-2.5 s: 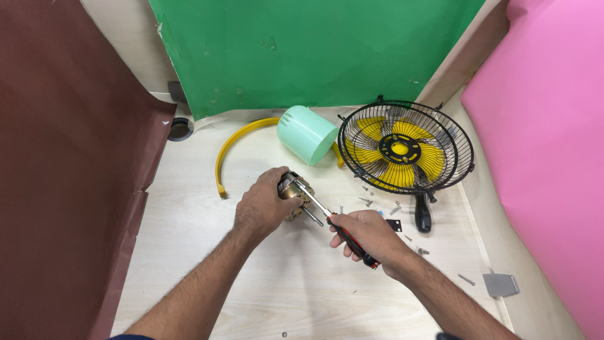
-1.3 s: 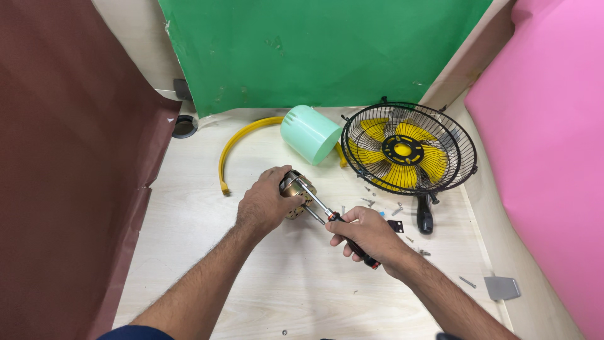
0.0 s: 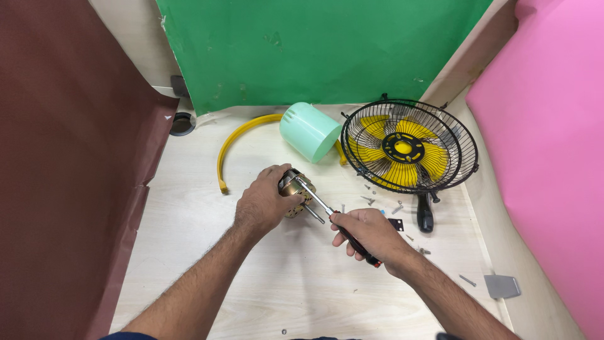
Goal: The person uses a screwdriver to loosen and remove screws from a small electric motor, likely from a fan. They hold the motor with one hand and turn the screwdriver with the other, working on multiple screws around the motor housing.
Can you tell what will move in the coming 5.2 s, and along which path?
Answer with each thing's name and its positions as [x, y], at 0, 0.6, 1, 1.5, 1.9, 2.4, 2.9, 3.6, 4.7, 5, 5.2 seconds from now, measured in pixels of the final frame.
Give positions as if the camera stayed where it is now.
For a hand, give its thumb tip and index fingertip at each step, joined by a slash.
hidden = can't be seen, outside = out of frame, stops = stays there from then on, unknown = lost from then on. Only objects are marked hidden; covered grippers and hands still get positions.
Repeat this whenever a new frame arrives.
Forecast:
small metal fan motor: [294, 192] [295, 192] [297, 190] [305, 193] [308, 196] [309, 194] [306, 202] [309, 203] [306, 193] [301, 193] [301, 192]
red and black screwdriver: [342, 227] [343, 222] [348, 223] [334, 182] [333, 182] [333, 183] [331, 185] [332, 191] [354, 198] [351, 212] [354, 225]
long silver screw: [296, 178] [299, 178] hidden hidden hidden hidden hidden hidden [349, 191] stops
left hand: [304, 200]/[284, 170] [303, 200]/[284, 169] [304, 200]/[284, 168] [313, 204]/[297, 172] [314, 208]/[299, 176] [307, 185]/[303, 182] [306, 181]/[301, 188] [310, 180]/[309, 182] [307, 219]/[289, 171] [306, 222]/[278, 179] [305, 221]/[275, 181]
right hand: [336, 217]/[337, 233] [331, 228]/[342, 229] [338, 227]/[346, 231] [315, 191]/[317, 195] [314, 189]/[317, 193] [318, 193]/[320, 195] [319, 195]/[320, 200] [321, 200]/[327, 210] [344, 204]/[346, 212] [342, 217]/[343, 229] [344, 229]/[344, 239]

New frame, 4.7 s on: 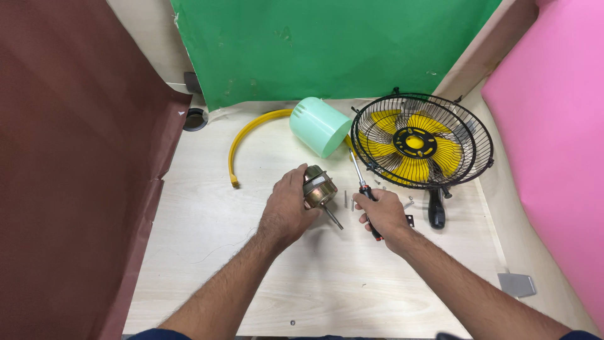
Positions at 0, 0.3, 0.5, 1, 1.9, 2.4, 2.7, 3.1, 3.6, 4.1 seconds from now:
small metal fan motor: [318, 187] [313, 187] [313, 186] [313, 185] [331, 184] [325, 188] [318, 192] stops
red and black screwdriver: [366, 193] [363, 207] [366, 219] [366, 224] [365, 215] [364, 220] [357, 229] [356, 231] [355, 229] [351, 223]
left hand: [319, 214]/[301, 165] [318, 216]/[289, 173] [316, 215]/[286, 175] [315, 205]/[291, 169] [335, 189]/[322, 170] [329, 195]/[319, 169] [322, 200]/[311, 175] [319, 203]/[307, 177] stops
right hand: [356, 198]/[357, 207] [354, 212]/[355, 223] [356, 224]/[356, 233] [354, 227]/[357, 242] [359, 218]/[357, 229] [367, 208]/[346, 222] [359, 216]/[340, 232] [358, 216]/[339, 235] [353, 215]/[340, 236] [346, 223]/[342, 239]

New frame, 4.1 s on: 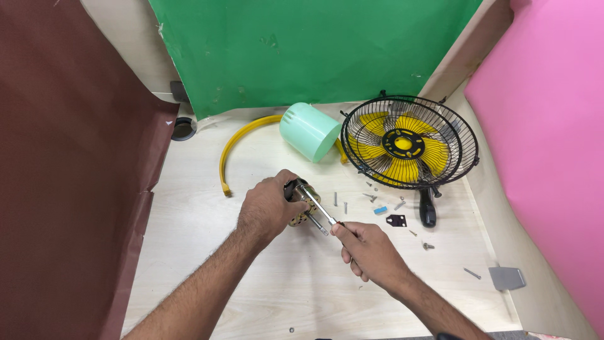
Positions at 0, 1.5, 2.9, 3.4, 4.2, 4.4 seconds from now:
right hand: [334, 228]/[331, 244] [337, 225]/[335, 243] stops

